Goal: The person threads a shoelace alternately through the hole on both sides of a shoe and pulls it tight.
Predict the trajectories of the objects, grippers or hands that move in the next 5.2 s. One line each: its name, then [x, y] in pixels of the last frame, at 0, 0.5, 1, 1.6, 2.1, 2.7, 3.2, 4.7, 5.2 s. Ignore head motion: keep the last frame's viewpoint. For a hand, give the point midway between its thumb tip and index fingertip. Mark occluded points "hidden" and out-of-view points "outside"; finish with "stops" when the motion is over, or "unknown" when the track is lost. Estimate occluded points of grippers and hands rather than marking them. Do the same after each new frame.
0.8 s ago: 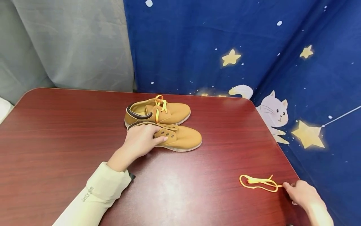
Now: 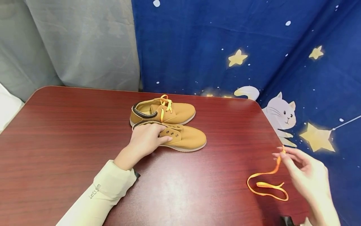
yellow-orange shoelace: [267, 185] [235, 180] [193, 176] [191, 177] [195, 178] [197, 178] [197, 178] [196, 181] [198, 184]
left hand: [163, 140] [162, 140] [169, 135] [164, 132] [167, 136] [173, 137] [174, 138] [174, 136] [174, 135]
right hand: [277, 151] [222, 135] [177, 136] [173, 145] [173, 147] [174, 143] [175, 143] [180, 139] [179, 139]

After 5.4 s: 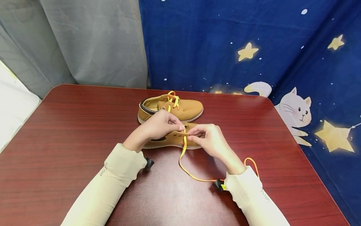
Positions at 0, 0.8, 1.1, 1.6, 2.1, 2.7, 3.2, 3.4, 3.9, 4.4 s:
yellow-orange shoelace: [200, 180] [201, 171] [197, 163] [196, 151] [194, 152] [196, 153] stops
left hand: [180, 130] [180, 112] [176, 104] [163, 88] [173, 98] [187, 121] [182, 125] [179, 128] stops
right hand: [185, 137] [184, 137] [184, 138] [184, 138] [185, 130] [183, 127] [182, 121] stops

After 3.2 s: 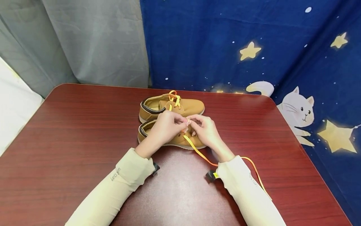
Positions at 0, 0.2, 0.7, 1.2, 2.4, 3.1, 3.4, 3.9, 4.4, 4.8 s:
left hand: [184, 124] [180, 128] [178, 128] [180, 126] [181, 128] [177, 121] [176, 122] stops

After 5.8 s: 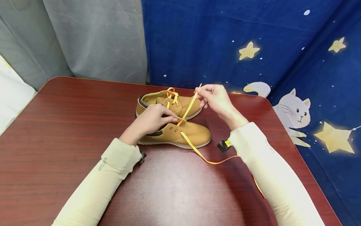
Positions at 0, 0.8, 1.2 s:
yellow-orange shoelace: [197, 152] [191, 153] [184, 151]
right hand: [192, 91] [195, 75] [201, 67]

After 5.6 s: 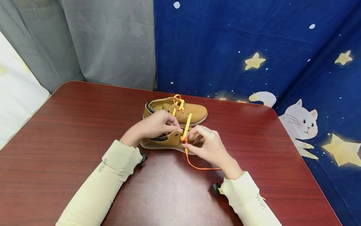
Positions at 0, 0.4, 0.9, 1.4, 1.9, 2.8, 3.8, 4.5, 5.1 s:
left hand: [176, 132] [176, 125] [179, 127] [179, 125] [176, 115] [165, 96] [166, 97] [173, 109] [171, 108]
right hand: [184, 143] [192, 140] [186, 137] [185, 140] [185, 141] [185, 141] [185, 141] [187, 137] [182, 122]

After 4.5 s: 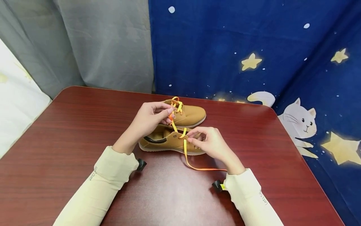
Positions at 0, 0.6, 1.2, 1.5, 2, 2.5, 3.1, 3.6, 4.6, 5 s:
left hand: [170, 110] [168, 110] [155, 109] [148, 114] [148, 115] [149, 115] [149, 115] [149, 115] [149, 113] [165, 114]
right hand: [184, 138] [180, 124] [179, 129] [186, 132] [214, 156] [226, 175] [222, 163] [220, 147] [204, 146] [194, 139]

